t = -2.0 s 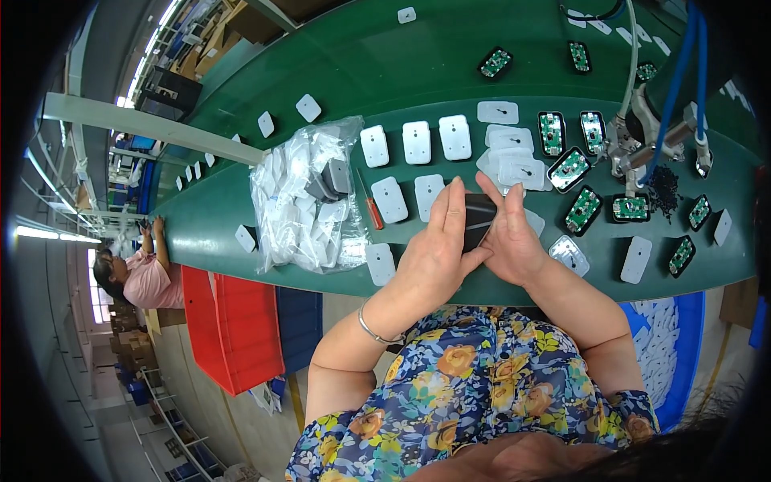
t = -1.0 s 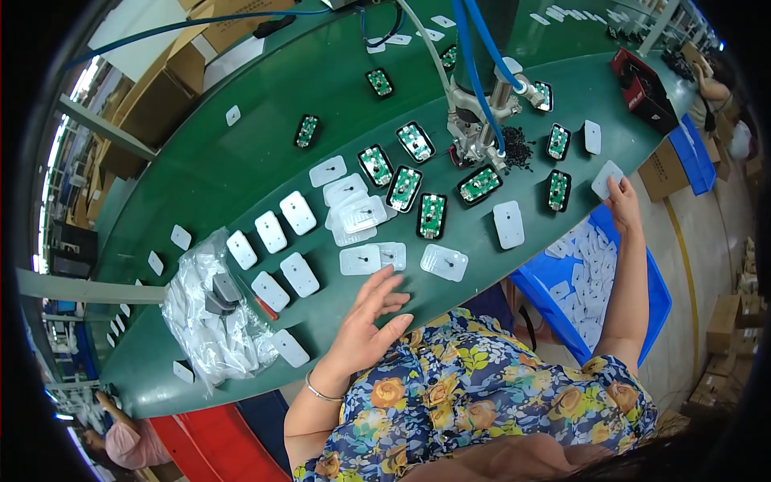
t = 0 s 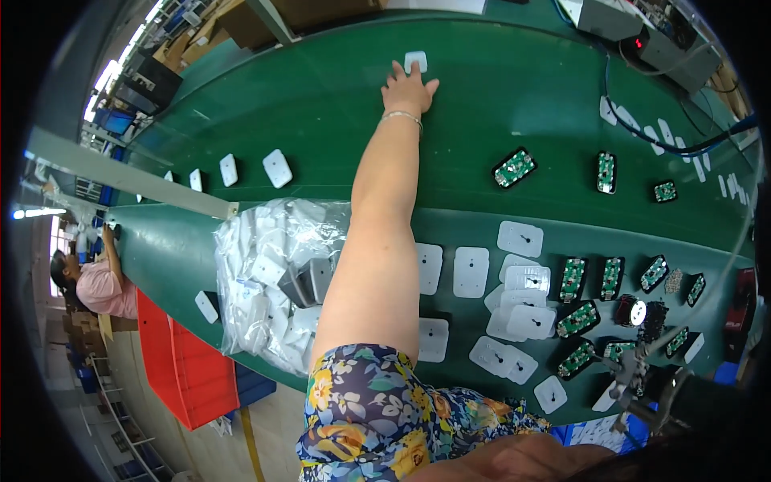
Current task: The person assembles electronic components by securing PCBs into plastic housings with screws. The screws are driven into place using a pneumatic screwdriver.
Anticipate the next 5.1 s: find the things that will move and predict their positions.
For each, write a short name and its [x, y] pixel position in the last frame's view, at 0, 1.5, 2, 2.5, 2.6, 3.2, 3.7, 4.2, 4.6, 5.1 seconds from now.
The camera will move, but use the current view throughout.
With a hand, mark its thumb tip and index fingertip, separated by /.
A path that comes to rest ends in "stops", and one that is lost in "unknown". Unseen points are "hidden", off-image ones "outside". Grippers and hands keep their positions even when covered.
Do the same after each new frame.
white plastic cover: [416, 61] [525, 263] [548, 385] [565, 379] [561, 374] [542, 385] [544, 398] [536, 394] [528, 408] [684, 380]
black housing with green PCB: [514, 167] [514, 167] [501, 155] [492, 214] [483, 292] [528, 387] [530, 384] [520, 384] [521, 397] [682, 380]
left hand: [444, 84]/[420, 64] [506, 277]/[549, 188] [518, 178]/[496, 140] [536, 245]/[523, 203] [522, 309]/[522, 267] [535, 402]/[543, 375] [531, 406]/[543, 375] [520, 414]/[533, 361] [528, 426]/[545, 374] [536, 441]/[560, 413]
right hand: [693, 381]/[691, 374] [606, 382]/[531, 373] [594, 360]/[541, 340] [599, 361]/[571, 334] [594, 360]/[571, 329] [573, 372]/[557, 342] [582, 397]/[560, 350] [567, 412]/[555, 351] [536, 413]/[543, 374] [692, 386]/[692, 376]

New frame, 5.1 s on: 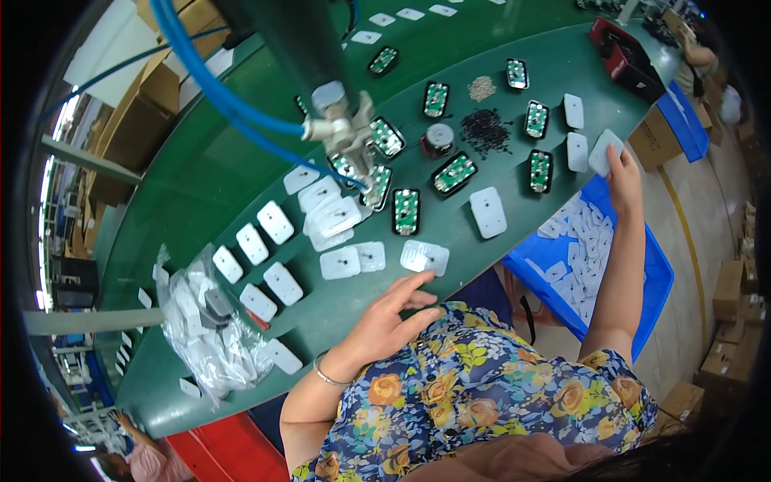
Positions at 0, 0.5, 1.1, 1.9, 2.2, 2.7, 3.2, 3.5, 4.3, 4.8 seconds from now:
white plastic cover: [605, 153] [599, 122] [587, 119] stops
black housing with green PCB: [604, 155] [596, 123] [584, 122] stops
black housing with green PCB: [302, 107] [302, 107] [281, 117] [207, 209] [203, 211] [198, 224] [208, 250] [233, 280] [293, 286] [310, 270]
white plastic cover: [366, 37] [366, 37] [366, 37] [313, 68] [287, 104] [282, 134] [253, 227] [277, 263] [344, 252] [339, 256]
left hand: [438, 316]/[437, 275] [323, 221]/[316, 205] [311, 112]/[288, 104] [236, 206]/[226, 185] [232, 206]/[222, 187] [228, 214]/[222, 203] [240, 232]/[225, 228] [276, 260]/[257, 252] [327, 283]/[295, 252] [347, 277]/[322, 248]
right hand: [610, 146]/[605, 141] [609, 113]/[606, 115] [485, 274]/[482, 264] [299, 91]/[309, 68] [287, 115]/[290, 100] [290, 142]/[287, 116] [267, 236]/[236, 191] [300, 263]/[286, 203] [361, 216]/[328, 217] [356, 225]/[316, 233]

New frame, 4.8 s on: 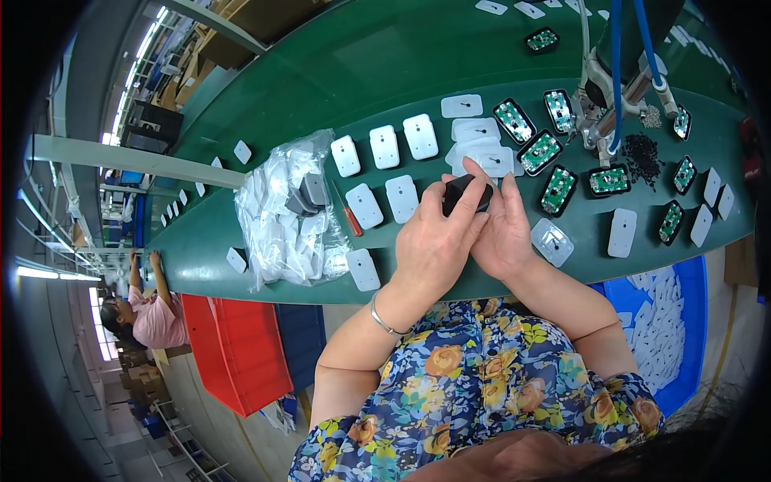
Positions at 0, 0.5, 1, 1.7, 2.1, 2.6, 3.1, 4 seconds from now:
black housing with green PCB: [466, 196] [471, 203] [469, 213] [465, 236] [471, 242] [486, 239] [492, 238] [464, 230]
white plastic cover: [492, 196] [491, 202] [481, 216] [467, 235] [471, 241] [489, 239] [495, 237] [466, 229]
pneumatic screwdriver with blue hoses: [626, 48] [626, 48] [626, 48] [626, 48] [619, 51] [562, 124] [504, 131] [562, 133]
left hand: [488, 221]/[482, 180] [487, 225]/[463, 178] [486, 240]/[460, 181] [476, 234]/[473, 199] [477, 239]/[483, 212] [495, 233]/[497, 211] [504, 230]/[508, 212] [471, 221]/[475, 200]
right hand: [518, 176]/[471, 163] [524, 182]/[476, 165] [521, 187]/[471, 174] [528, 244]/[525, 196] unknown

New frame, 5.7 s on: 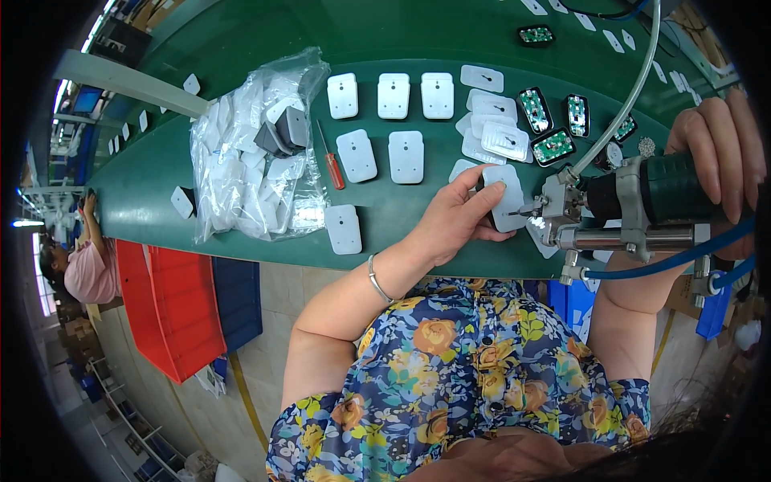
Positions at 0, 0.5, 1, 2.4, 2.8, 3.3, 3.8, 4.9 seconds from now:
black housing with green PCB: [498, 199] [500, 200] [452, 183] [320, 35] stops
white plastic cover: [505, 198] [507, 199] [455, 181] [321, 32] stops
black housing with green PCB: [536, 36] [536, 36] [536, 36] outside [331, 1] [343, 0] [282, 37] [486, 197]
white plastic cover: outside outside outside outside outside outside [368, 76] [500, 190]
pneumatic screwdriver with blue hoses: [677, 188] hidden hidden [712, 125] stops
left hand: [506, 186]/[512, 172] [508, 187]/[513, 170] [462, 166]/[461, 144] [366, 0]/[379, 21] outside/[349, 6] outside/[365, 7] [320, 48]/[310, 25] [477, 212]/[453, 160]

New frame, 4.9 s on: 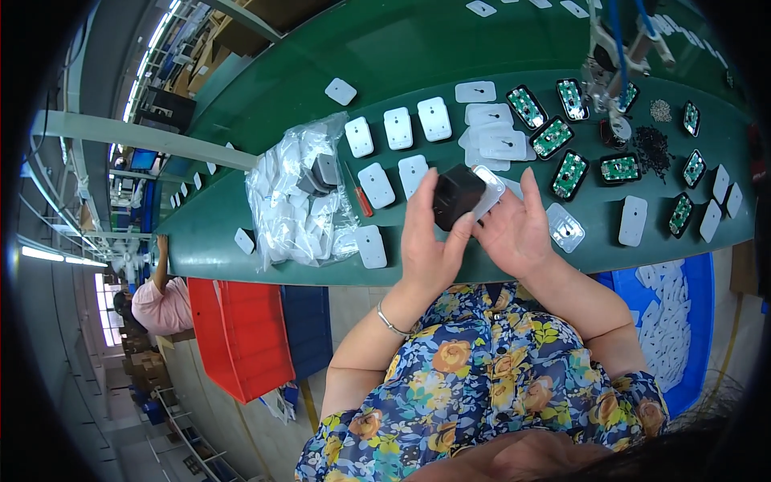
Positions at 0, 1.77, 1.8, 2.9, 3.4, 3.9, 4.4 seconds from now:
black housing with green PCB: [457, 196] [460, 205] [460, 204] [473, 214] [480, 219] [460, 225] [456, 226]
white plastic cover: [485, 190] [472, 208] [474, 206] [483, 217] [483, 218] [465, 225] [459, 226]
pneumatic screwdriver with blue hoses: [626, 18] [626, 18] [626, 18] [626, 18] [626, 18] [626, 18] outside
left hand: [474, 215]/[436, 173] [480, 229]/[448, 174] [481, 230]/[450, 174] [488, 229]/[476, 181] [484, 217]/[483, 185] [473, 219]/[474, 192] [469, 219]/[474, 200]
right hand: [533, 172]/[483, 171] [489, 214]/[484, 178] [490, 213]/[484, 177] [497, 217]/[490, 186] [500, 226]/[494, 188] [573, 229]/[568, 189] outside

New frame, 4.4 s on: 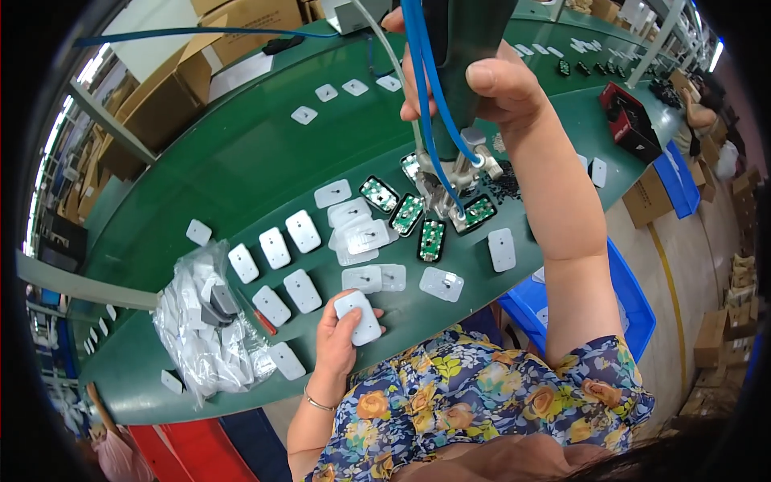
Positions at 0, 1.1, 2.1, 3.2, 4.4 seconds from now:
black housing with green PCB: [355, 318] [389, 295] [377, 292] [379, 291] [335, 300]
white plastic cover: [358, 317] [392, 293] [380, 287] [382, 286] [337, 298]
pneumatic screwdriver with blue hoses: [458, 78] [361, 226] [401, 227] [399, 236] [450, 237]
left hand: [363, 309]/[362, 291] [396, 283]/[396, 269] [371, 284]/[377, 264] [373, 282]/[377, 263] [333, 288]/[331, 267]
right hand: [482, 81]/[396, 33] [391, 201]/[242, 174] [494, 118]/[308, 71] [542, 138]/[299, 49] [616, 203]/[432, 115]

